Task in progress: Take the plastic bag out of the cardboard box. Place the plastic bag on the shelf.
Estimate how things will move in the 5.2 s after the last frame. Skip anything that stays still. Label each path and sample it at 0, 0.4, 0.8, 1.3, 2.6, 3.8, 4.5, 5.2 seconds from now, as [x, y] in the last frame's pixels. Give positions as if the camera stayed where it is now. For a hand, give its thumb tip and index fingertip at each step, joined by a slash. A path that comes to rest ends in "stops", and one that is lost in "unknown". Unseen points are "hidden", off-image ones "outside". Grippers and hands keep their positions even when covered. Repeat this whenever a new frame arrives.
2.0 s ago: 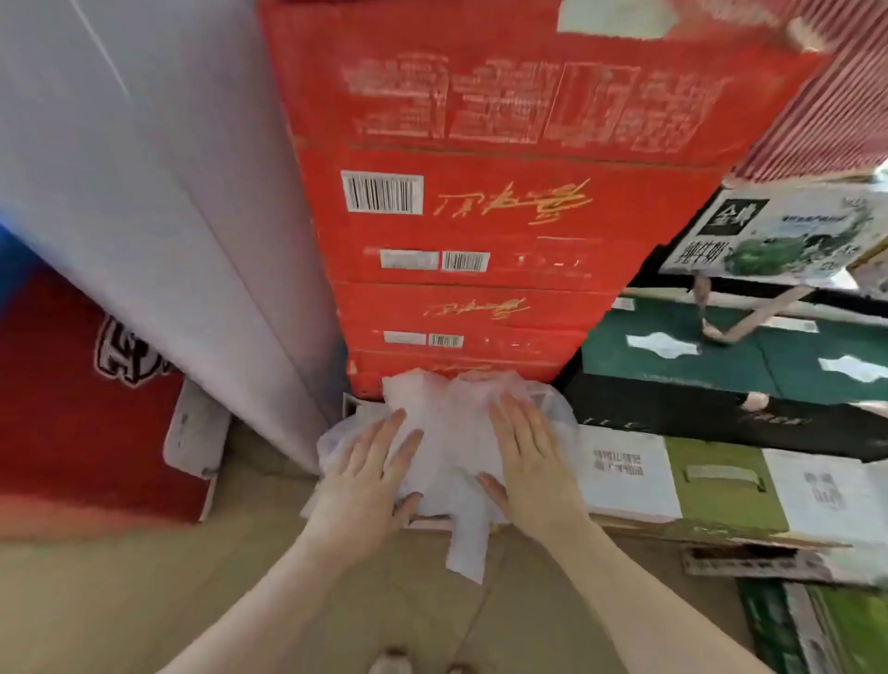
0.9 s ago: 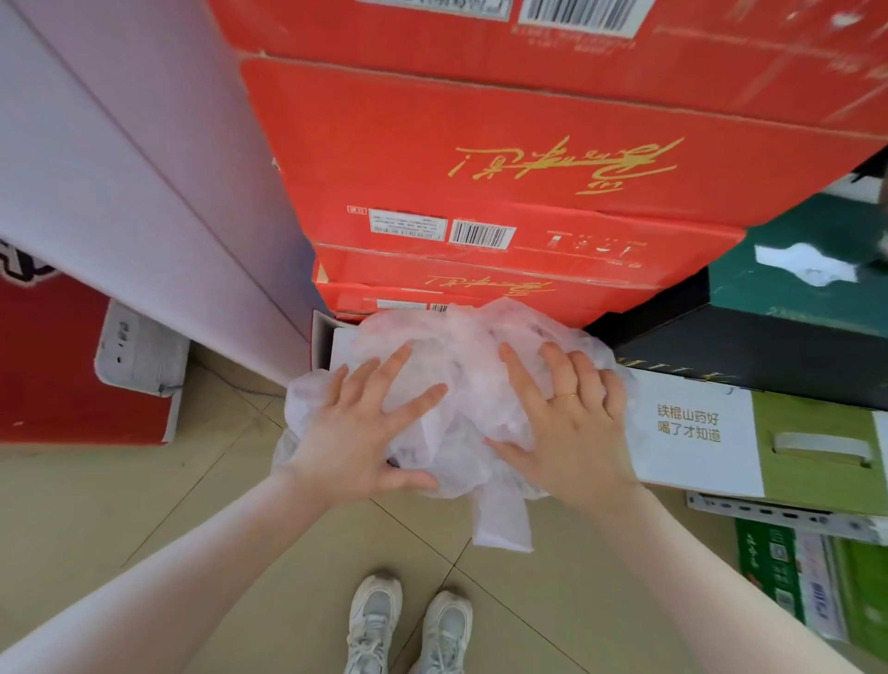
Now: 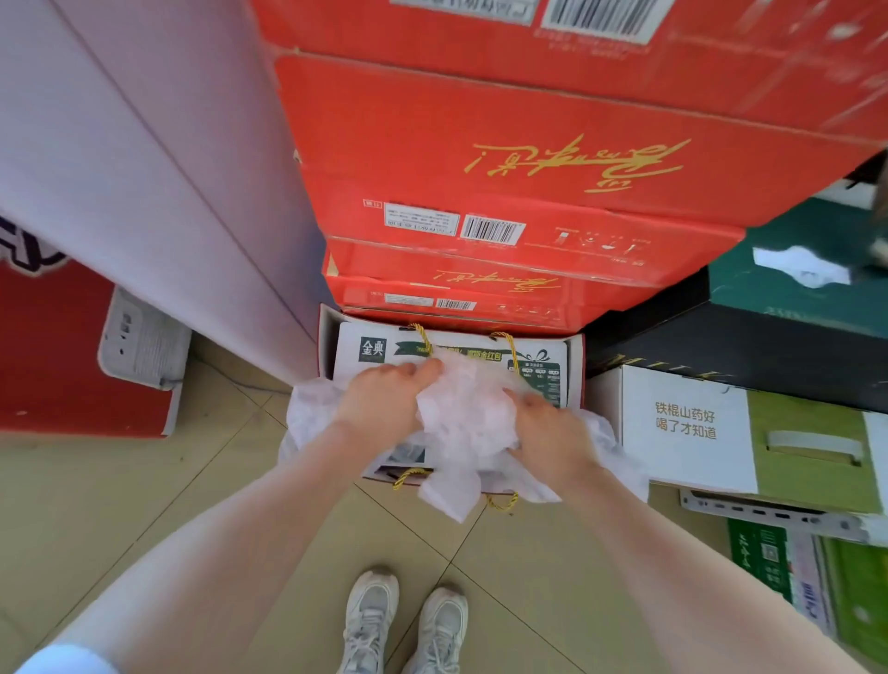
translucent white plastic bag: [534, 445] [649, 579] outside hidden hidden hidden hidden hidden
crumpled translucent white plastic bag: [416, 424] [471, 606] outside outside outside hidden hidden outside
left hand: [421, 413]/[433, 359] [529, 536]/[481, 412] outside/[789, 621] outside outside unknown
right hand: [510, 426]/[502, 375] [600, 559]/[598, 566] outside unknown

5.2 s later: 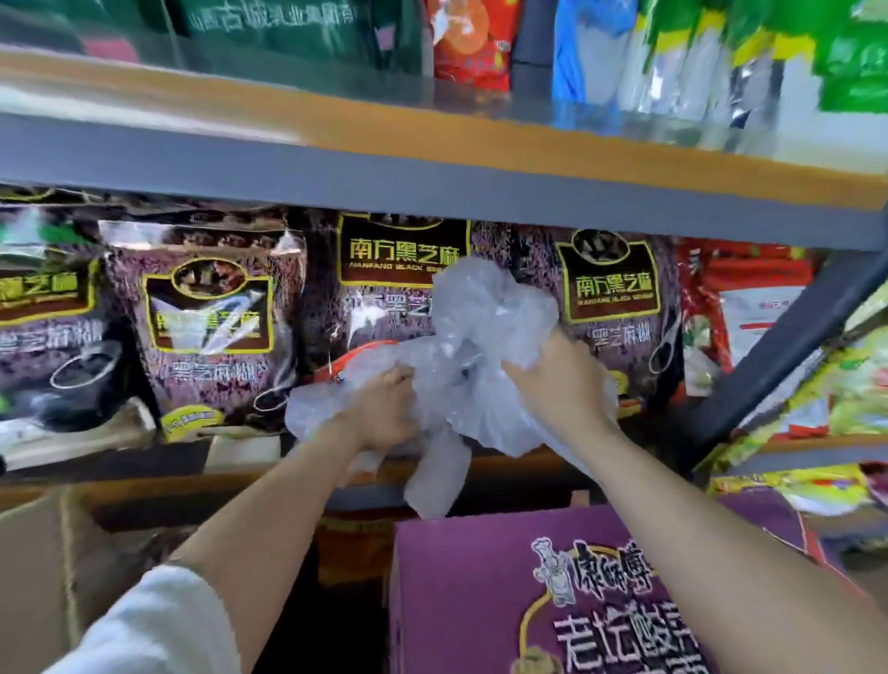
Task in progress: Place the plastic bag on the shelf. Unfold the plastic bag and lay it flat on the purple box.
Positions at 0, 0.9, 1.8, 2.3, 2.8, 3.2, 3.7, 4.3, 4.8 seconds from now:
translucent white plastic bag: [506, 361] [618, 398] outside outside outside outside outside outside outside
crumpled translucent white plastic bag: [402, 403] [420, 393] [475, 436] stops
left hand: [428, 415]/[409, 391] [431, 417]/[444, 376] outside outside outside outside outside outside outside
right hand: [504, 351]/[528, 350] [609, 341]/[609, 335] outside outside outside outside outside outside outside

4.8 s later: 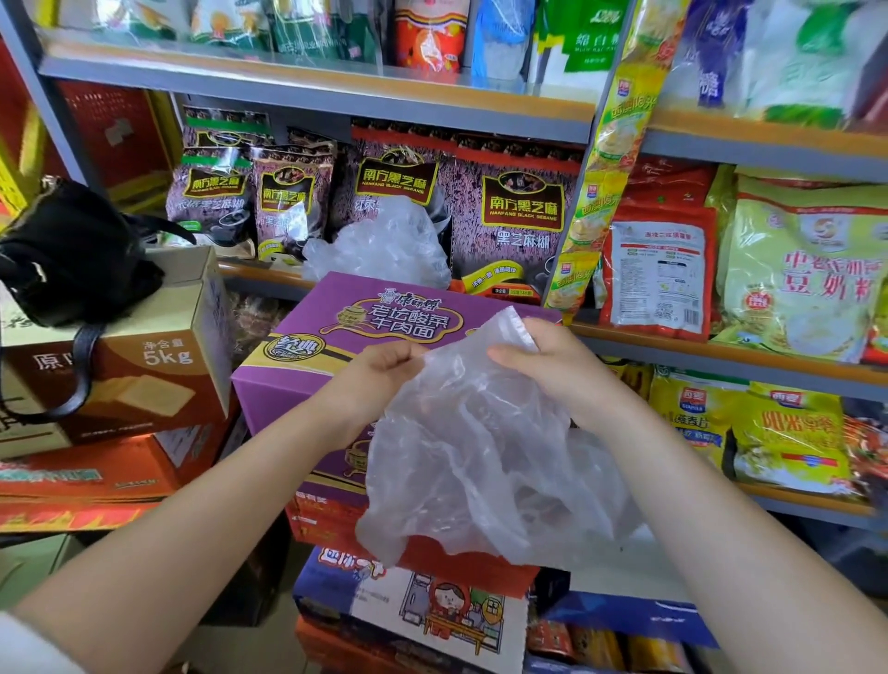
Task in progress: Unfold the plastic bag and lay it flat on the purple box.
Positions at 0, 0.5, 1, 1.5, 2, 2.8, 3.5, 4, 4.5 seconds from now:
translucent white plastic bag: [479, 452] [473, 460] [458, 478] [455, 464] [441, 484] [460, 485] [485, 471] [479, 483] [459, 470]
left hand: [427, 358]/[447, 370] [412, 400]/[419, 401] [456, 343]/[428, 359] [410, 342]/[408, 296] [426, 336]/[412, 372] [339, 332]/[340, 337] [432, 373]/[446, 358] [453, 364]/[441, 376] [400, 408]/[365, 407]
right hand: [490, 352]/[486, 353] [524, 314]/[524, 331] [458, 348]/[465, 340] [480, 372]/[491, 384] [501, 401]/[506, 400] [563, 393]/[577, 409] [592, 387]/[578, 383] [479, 432]/[474, 387] [491, 412]/[513, 409]

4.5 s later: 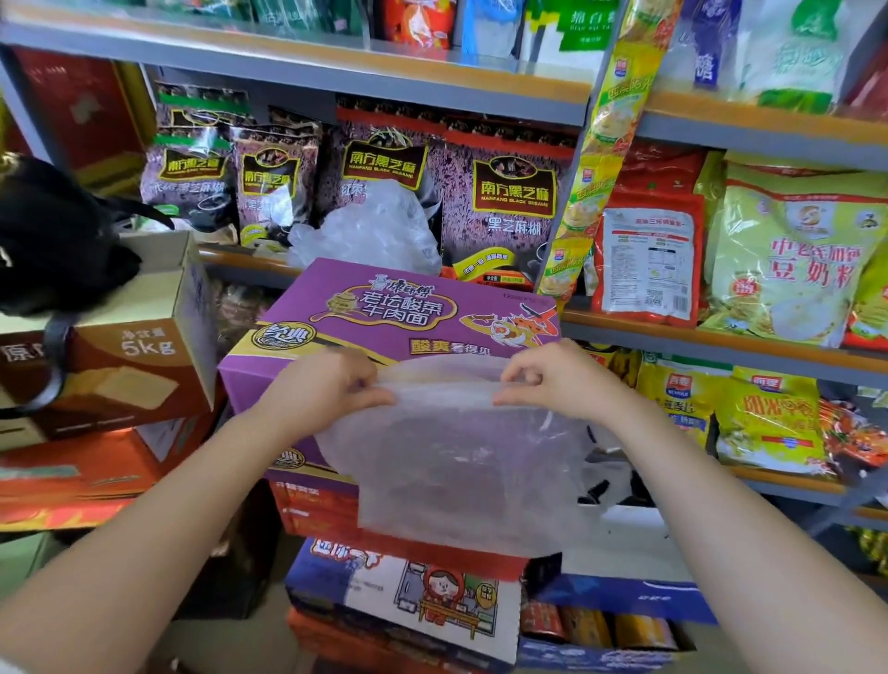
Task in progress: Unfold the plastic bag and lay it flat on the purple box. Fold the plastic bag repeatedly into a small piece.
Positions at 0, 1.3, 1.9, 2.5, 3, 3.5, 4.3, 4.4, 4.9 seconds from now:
translucent white plastic bag: [458, 459] [385, 386] [391, 386] [368, 373] [378, 371] [397, 370] [398, 381] [398, 387] [400, 400]
left hand: [397, 397]/[359, 396] [400, 309]/[400, 285] [424, 306]/[408, 272] [503, 306]/[513, 303] [514, 307]/[506, 320] [494, 331]/[475, 311] [450, 302]/[424, 298] [441, 298]/[424, 296] [426, 302]/[411, 299]
right hand: [490, 399]/[512, 396] [409, 316]/[424, 289] [517, 304]/[527, 307] [552, 337]/[552, 340] [554, 328]/[564, 344] [563, 322]/[571, 333] [559, 321]/[574, 323] [566, 319]/[571, 319] [462, 325]/[476, 303]

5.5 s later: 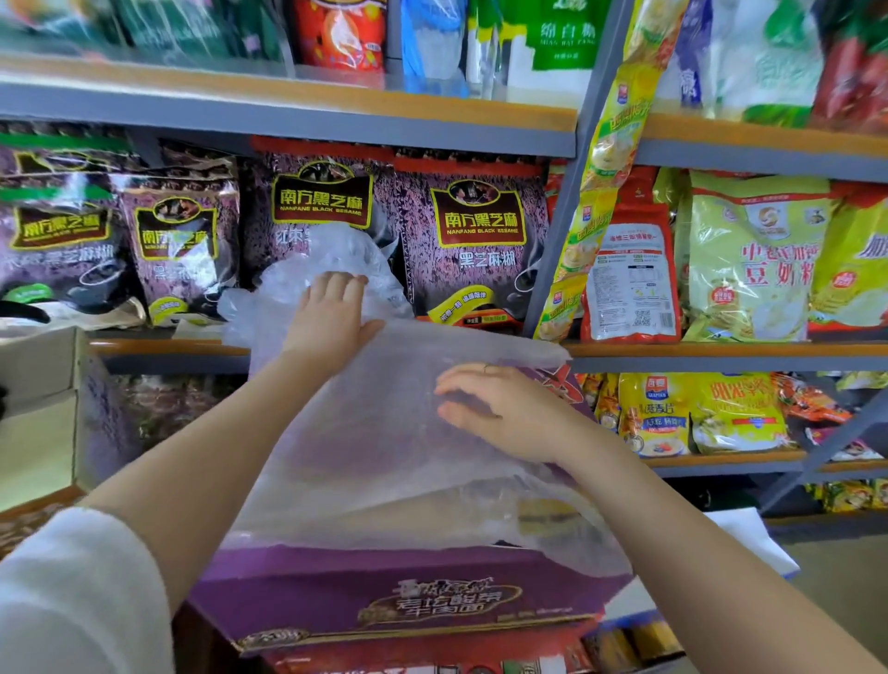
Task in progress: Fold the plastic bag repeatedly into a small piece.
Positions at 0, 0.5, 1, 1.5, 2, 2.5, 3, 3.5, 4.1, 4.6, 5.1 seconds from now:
translucent white plastic bag: [395, 438] [386, 422] [376, 414] [386, 412] [384, 409] [388, 402] [381, 410] [383, 429] [372, 418] [354, 416] [365, 425]
left hand: [377, 319]/[359, 286] [343, 497]/[343, 448] [284, 467]/[322, 434] [264, 447]/[293, 449] [302, 502]/[299, 479] [261, 474]/[285, 386] [410, 468]/[405, 466] [443, 526]/[409, 514] [342, 500]/[316, 456] [226, 492]/[242, 482] [315, 470]/[314, 445]
right hand: [429, 409]/[432, 392] [433, 407]/[439, 415] [395, 430]/[391, 429] [403, 490]/[380, 468] [435, 453]/[447, 456] [469, 473]/[446, 445] [559, 460]/[562, 436] [587, 515]/[557, 460] [435, 473]/[454, 419] [331, 485]/[318, 478] [294, 550]/[306, 448]

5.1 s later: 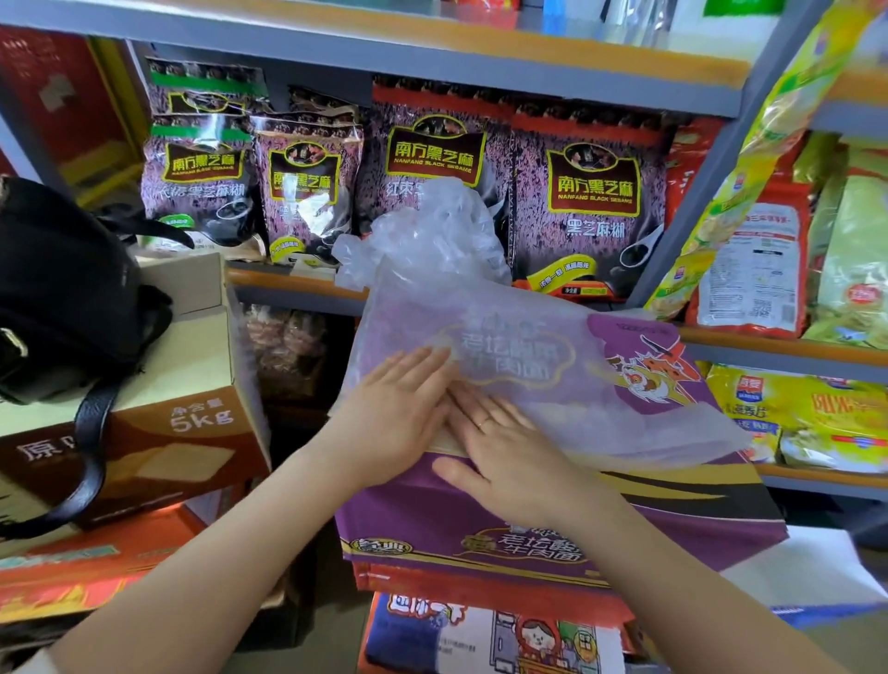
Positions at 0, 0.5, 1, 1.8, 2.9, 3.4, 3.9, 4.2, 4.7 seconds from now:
translucent white plastic bag: [493, 368] [497, 372] [492, 370] [512, 382] [492, 389] [503, 397] [598, 464] [523, 414] [601, 400]
left hand: [443, 403]/[433, 383] [460, 413]/[387, 343] [600, 455]/[585, 400] [579, 448]/[581, 442] [620, 522]/[568, 433] [625, 517]/[586, 452] [613, 544]/[661, 502] [520, 513]/[521, 471] [476, 389]/[493, 398]
right hand: [440, 464]/[432, 382] [590, 428]/[598, 381] [692, 438]/[678, 395] [751, 443]/[750, 435] [688, 533]/[675, 449] [709, 445]/[692, 440] [880, 508]/[747, 481] [652, 403]/[661, 414] [849, 406]/[768, 403]

